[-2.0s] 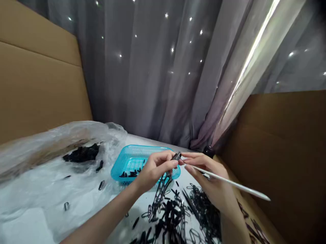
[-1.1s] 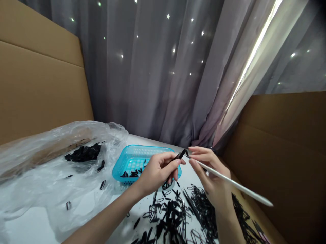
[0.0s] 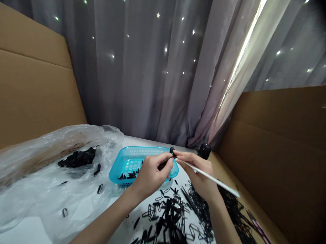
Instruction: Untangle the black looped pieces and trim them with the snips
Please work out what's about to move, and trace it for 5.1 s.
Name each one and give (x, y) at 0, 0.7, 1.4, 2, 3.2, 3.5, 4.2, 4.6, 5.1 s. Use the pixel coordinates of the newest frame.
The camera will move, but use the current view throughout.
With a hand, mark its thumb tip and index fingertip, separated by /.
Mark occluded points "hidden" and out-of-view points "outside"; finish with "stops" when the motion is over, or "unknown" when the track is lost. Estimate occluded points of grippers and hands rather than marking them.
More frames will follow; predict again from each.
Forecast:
long white flat stick: (210, 177) (199, 183) (227, 166) (210, 168) (209, 164) (209, 170) (209, 171) (208, 176) (207, 179)
strip of linked black loops: (166, 161) (164, 160) (163, 161) (162, 175) (162, 171) (163, 169) (164, 168) stops
left hand: (174, 159)/(176, 167) (171, 159)/(176, 160) (172, 157)/(177, 157) (172, 151)/(171, 155) (172, 153)/(173, 161) (173, 156)/(173, 163) (174, 157)/(173, 167) (175, 159)/(176, 166) (172, 157)/(173, 164)
right hand: (179, 162)/(176, 161) (177, 162)/(171, 158) (198, 148)/(194, 146) (183, 163)/(180, 164) (182, 157)/(180, 158) (180, 159)/(177, 157) (180, 161)/(177, 161) (179, 164)/(174, 163) (180, 158)/(177, 155)

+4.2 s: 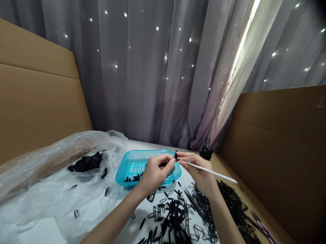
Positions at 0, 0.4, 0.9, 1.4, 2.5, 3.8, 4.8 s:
long white flat stick: (209, 171) (207, 176) (207, 179) (229, 184) outside outside outside
strip of linked black loops: (167, 169) (169, 167) (168, 167) (161, 170) (229, 174) hidden hidden
tangled clump of black oval pieces: (180, 233) (180, 233) (180, 233) (180, 233) (180, 233) (180, 233) (183, 243)
left hand: (176, 159)/(175, 168) (177, 160)/(178, 167) (174, 159)/(176, 166) (171, 155)/(173, 162) (229, 168)/(232, 167) (178, 206)/(178, 209) (181, 236)/(177, 233)
right hand: (181, 163)/(179, 162) (180, 165)/(176, 164) (181, 159)/(178, 157) (199, 178)/(195, 176) (201, 239)/outside (204, 236)/(199, 243) (190, 234)/(186, 237)

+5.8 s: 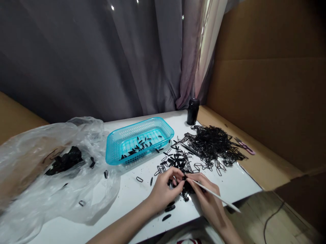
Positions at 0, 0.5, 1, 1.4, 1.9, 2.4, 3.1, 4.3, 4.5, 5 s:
long white flat stick: (214, 194) (214, 193) (215, 189) (215, 187) (219, 183) (225, 185) (235, 173) (242, 174) (242, 174) (234, 175)
left hand: (182, 181)/(183, 179) (185, 183)/(184, 183) (183, 184)/(187, 183) (183, 181)/(185, 183) (179, 178)/(182, 183) (181, 178)/(175, 188) (179, 169)/(168, 175) (176, 176)/(179, 179) (179, 178)/(183, 178) (180, 175)/(183, 176)
right hand: (190, 181)/(184, 178) (189, 182)/(183, 180) (191, 180)/(186, 180) (191, 179)/(187, 180) (194, 175)/(191, 176) (199, 173)/(195, 173) (211, 166)/(209, 168) (216, 165)/(214, 166) (215, 166)/(213, 167) (207, 168)/(206, 171)

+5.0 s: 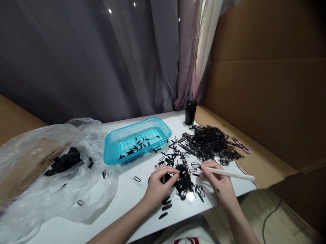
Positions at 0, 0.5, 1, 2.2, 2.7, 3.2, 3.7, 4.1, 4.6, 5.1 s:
long white flat stick: (228, 174) (209, 174) (209, 175) (210, 201) (214, 184) (212, 178) (212, 178) (211, 184) stops
left hand: (177, 174)/(180, 175) (178, 175)/(180, 173) (179, 177)/(181, 174) (180, 178)/(182, 175) (181, 178)/(183, 179) (181, 177)/(179, 183) (181, 178)/(179, 184) (180, 179)/(179, 184) (181, 180)/(181, 185) (180, 175)/(180, 178)
right hand: (203, 167)/(202, 170) (189, 171)/(186, 173) (190, 172)/(187, 173) (189, 179)/(183, 175) (189, 175)/(186, 175) (189, 174)/(186, 175) (189, 173)/(186, 174) (187, 176)/(183, 176) (187, 176)/(184, 179) (187, 174)/(184, 176)

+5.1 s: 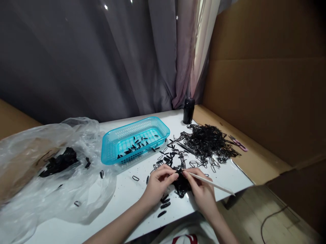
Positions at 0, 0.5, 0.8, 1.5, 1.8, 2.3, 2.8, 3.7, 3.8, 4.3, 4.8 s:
long white flat stick: (209, 182) (211, 176) (211, 176) (212, 179) (213, 184) (212, 178) (209, 178) (209, 172) (210, 174) (207, 175) (209, 176)
left hand: (178, 174)/(179, 176) (179, 175)/(177, 180) (179, 176)/(177, 181) (179, 178)/(179, 181) (180, 179)/(181, 182) (179, 180)/(180, 182) (179, 180)/(178, 183) (178, 173)/(179, 180) (176, 172)/(177, 180) (179, 176)/(181, 188) (180, 177)/(180, 188)

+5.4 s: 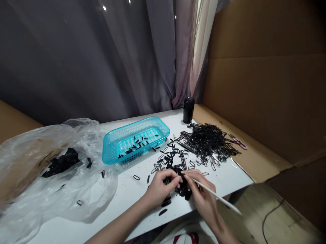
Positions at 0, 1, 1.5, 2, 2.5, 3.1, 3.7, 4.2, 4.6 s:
long white flat stick: (214, 194) (211, 186) (221, 187) (224, 173) (217, 199) (207, 203) (209, 207) (198, 202) (198, 200)
left hand: (181, 177)/(179, 187) (179, 179)/(174, 188) (183, 186)/(177, 193) (183, 184)/(176, 191) (181, 182)/(177, 191) (179, 182)/(179, 195) (177, 183)/(173, 195) (178, 180)/(175, 193) (175, 176)/(176, 189)
right hand: (187, 177)/(182, 176) (185, 176)/(180, 177) (191, 169)/(187, 165) (196, 164)/(193, 167) (196, 168)/(188, 165) (182, 184)/(175, 180) (183, 182)/(184, 186) (185, 173)/(185, 177) (183, 173)/(181, 176)

